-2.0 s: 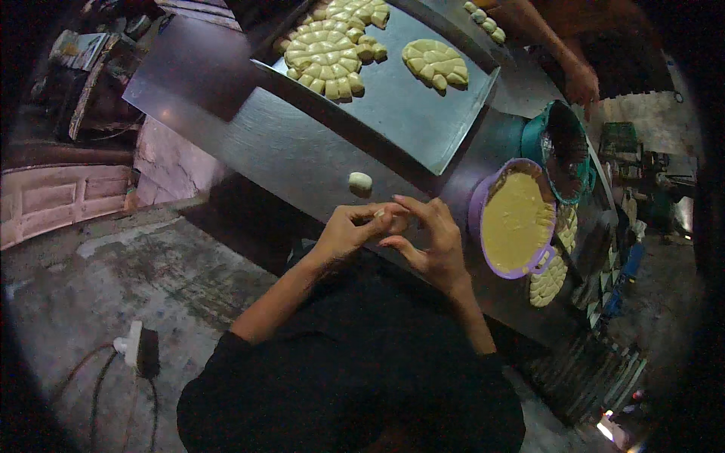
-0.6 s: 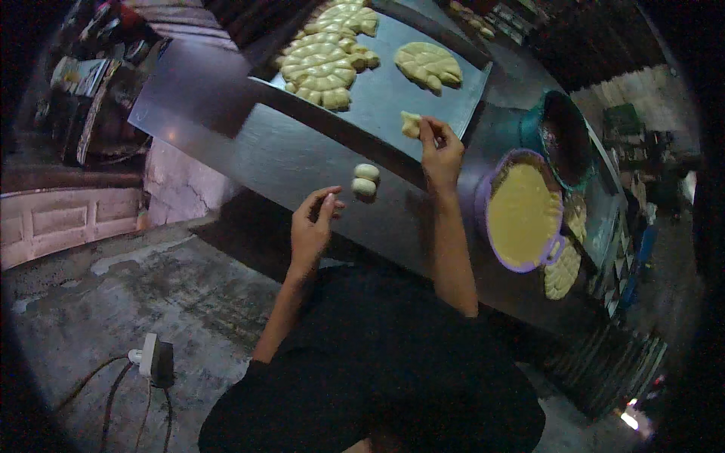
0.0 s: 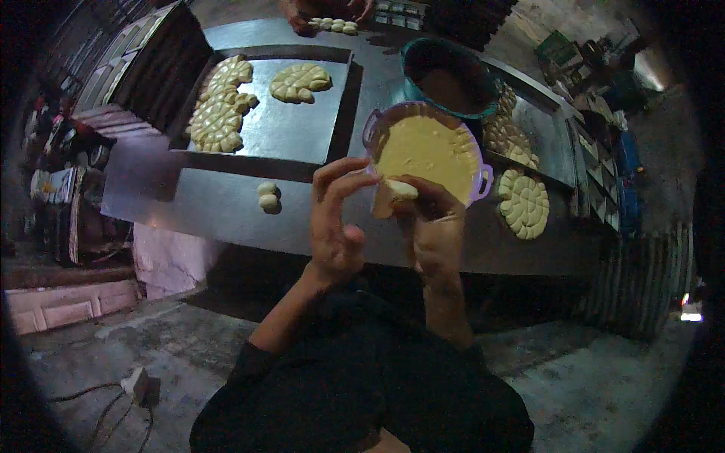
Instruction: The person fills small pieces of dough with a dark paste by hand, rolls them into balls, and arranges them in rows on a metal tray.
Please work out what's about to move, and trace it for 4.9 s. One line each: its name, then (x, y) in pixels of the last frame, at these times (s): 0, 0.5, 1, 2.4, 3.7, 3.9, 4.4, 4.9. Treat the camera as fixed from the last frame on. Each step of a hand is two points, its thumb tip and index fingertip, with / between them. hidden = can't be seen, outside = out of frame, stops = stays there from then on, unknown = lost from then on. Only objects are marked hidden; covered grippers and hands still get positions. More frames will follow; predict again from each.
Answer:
small dough piece: (393, 195) (355, 119) hidden (421, 186) (284, 197) (278, 221) (283, 201) (284, 203)
left hand: (354, 233)/(377, 190) (369, 140)/(363, 107) (353, 123)/(362, 123) (411, 189)/(417, 169) (288, 197)/(302, 203) (280, 212)/(283, 214) (249, 207)/(249, 198) (285, 222)/(290, 207)
right hand: (394, 204)/(401, 173) (386, 122)/(389, 94) (429, 89)/(432, 89) (426, 220)/(429, 196) (290, 217)/(290, 183) (281, 228)/(290, 207) (293, 206)/(296, 196) (429, 270)/(427, 269)

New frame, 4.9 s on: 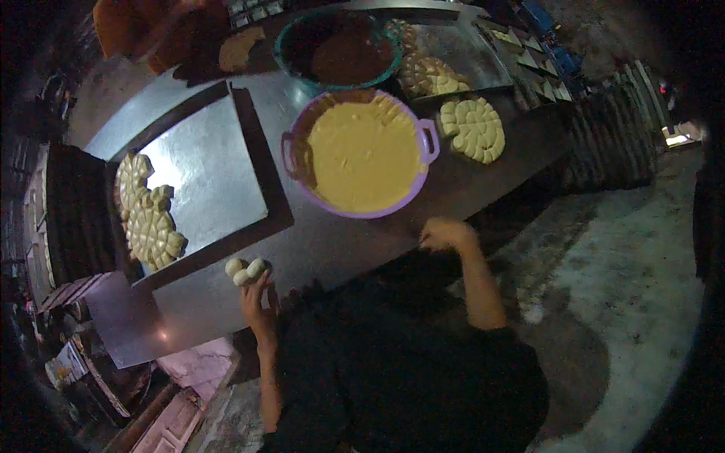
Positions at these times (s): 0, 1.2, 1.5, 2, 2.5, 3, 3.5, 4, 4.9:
small dough piece: hidden hidden (247, 169) (331, 80) (288, 136) (344, 172) (396, 218) (391, 262) (262, 302)
left hand: (270, 284)/(266, 271) (372, 328)/(379, 257) (268, 173)/(253, 139) (269, 150)/(261, 140) (268, 148)/(287, 141) (350, 193)/(335, 169) (406, 234)/(389, 207) (374, 250)/(380, 240) (250, 301)/(264, 286)
right hand: (423, 245)/(420, 242) (367, 247)/(339, 190) (277, 152)/(278, 110) (321, 66)/(329, 71) (292, 105)/(285, 100) (375, 191)/(350, 168) (412, 234)/(403, 212) (408, 270)/(400, 271) (273, 319)/(228, 293)

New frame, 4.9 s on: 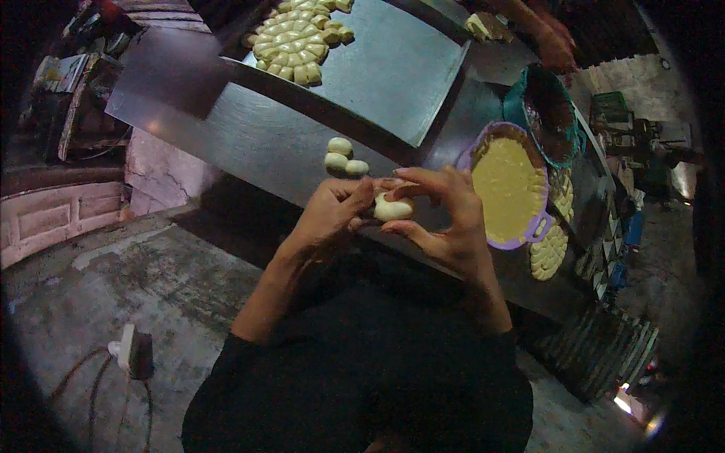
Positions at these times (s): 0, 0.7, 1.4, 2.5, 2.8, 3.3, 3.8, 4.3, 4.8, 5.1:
small dough piece: (392, 207) (366, 157) (360, 152) stops
small dough piece: hidden (314, 71) (324, 76) (518, 245) (532, 139) (535, 129) (515, 139) (543, 229) (514, 299) (505, 302)
left hand: (385, 195)/(394, 195) (324, 137)/(325, 124) (280, 123)/(280, 110) (505, 273)/(529, 239) (484, 153)/(486, 137) (463, 144)/(468, 124) (491, 120)/(501, 138) (536, 244)/(541, 210) (518, 276)/(515, 268) (510, 312)/(517, 295)
right hand: (390, 230)/(401, 173) (370, 158)/(376, 153) (334, 72)/(339, 70) (516, 238)/(529, 191) (535, 144)/(544, 118) (546, 115)/(538, 115) (531, 143)/(532, 126) (530, 245)/(550, 227) (513, 313)/(528, 307) (513, 298)/(526, 292)

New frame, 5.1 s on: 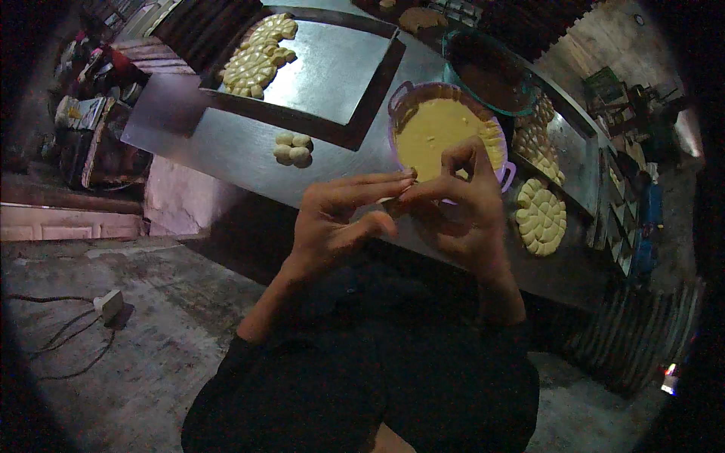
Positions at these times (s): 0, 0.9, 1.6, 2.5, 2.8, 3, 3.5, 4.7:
small dough piece: (391, 202) (310, 180) (316, 157) stops
small dough piece: hidden hidden hidden (363, 117) (385, 136) (401, 151) hidden (392, 50)
left hand: (397, 210)/(405, 190) (295, 164)/(292, 153) (244, 142)/(246, 136) (339, 142)/(342, 111) (392, 259)/(433, 184) (396, 195)/(415, 143) (374, 113)/(370, 94) (394, 88)/(406, 77)
right hand: (411, 203)/(416, 185) (307, 186)/(317, 168) (297, 113)/(286, 106) (367, 135)/(371, 118) (410, 181)/(415, 147) (410, 161)/(421, 127) (458, 62)/(461, 62) (412, 107)/(417, 74)

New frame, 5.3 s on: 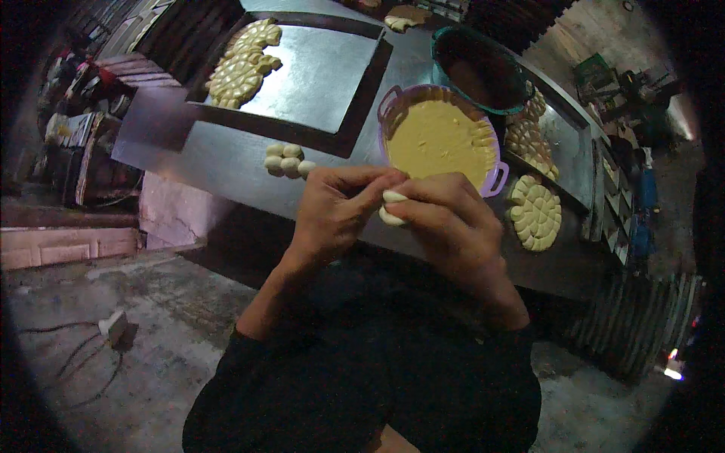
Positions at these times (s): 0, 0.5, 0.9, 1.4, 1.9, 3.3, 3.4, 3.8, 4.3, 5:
small dough piece: (394, 208) (398, 250) (353, 209) (325, 156) (307, 156) stops
small dough piece: hidden hidden hidden hidden hidden (391, 154) (386, 141) (370, 92) (365, 78) (359, 63)
left hand: (391, 174)/(401, 174) (392, 234)/(402, 222) (344, 198)/(360, 204) (293, 169)/(288, 143) (290, 182)/(304, 148) (372, 183)/(366, 147) (394, 223)/(399, 171) (374, 120)/(372, 90) (368, 99)/(376, 97) (339, 79)/(362, 83)
right hand: (402, 223)/(399, 201) (400, 264)/(401, 224) (349, 223)/(343, 176) (327, 161)/(333, 153) (306, 177)/(310, 140) (387, 161)/(391, 142) (385, 173)/(392, 146) (393, 102)/(396, 79) (456, 69)/(457, 80) (383, 90)/(387, 67)

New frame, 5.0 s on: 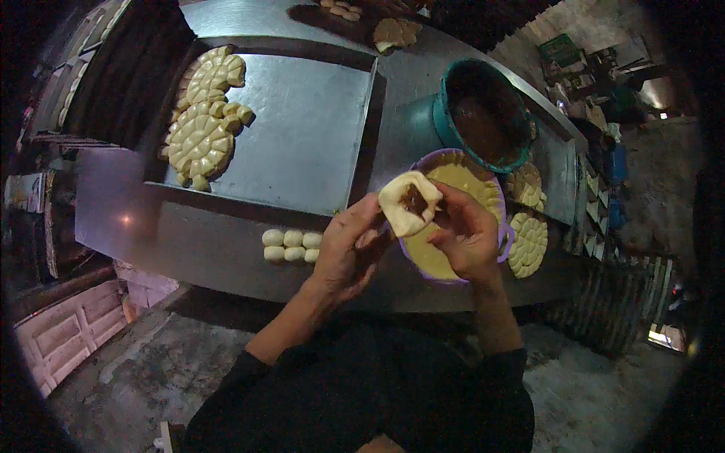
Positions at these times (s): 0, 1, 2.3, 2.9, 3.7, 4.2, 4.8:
small dough piece: (409, 203) (467, 386) (334, 256) (310, 263) (342, 275) (375, 287) (437, 308)
small dough piece: hidden hidden (199, 183) (219, 180) (246, 177) (421, 255) hidden
left hand: (370, 202)/(392, 195) (465, 364)/(468, 342) (260, 233)/(265, 229) (218, 256)/(222, 249) (248, 182)/(237, 172) (420, 257)/(419, 240) (474, 352)/(508, 304)
right hand: (428, 223)/(430, 187) (466, 356)/(473, 355) (342, 257)/(344, 244) (215, 182)/(195, 178) (356, 280)/(347, 271) (450, 286)/(450, 268) (477, 286)/(482, 251)

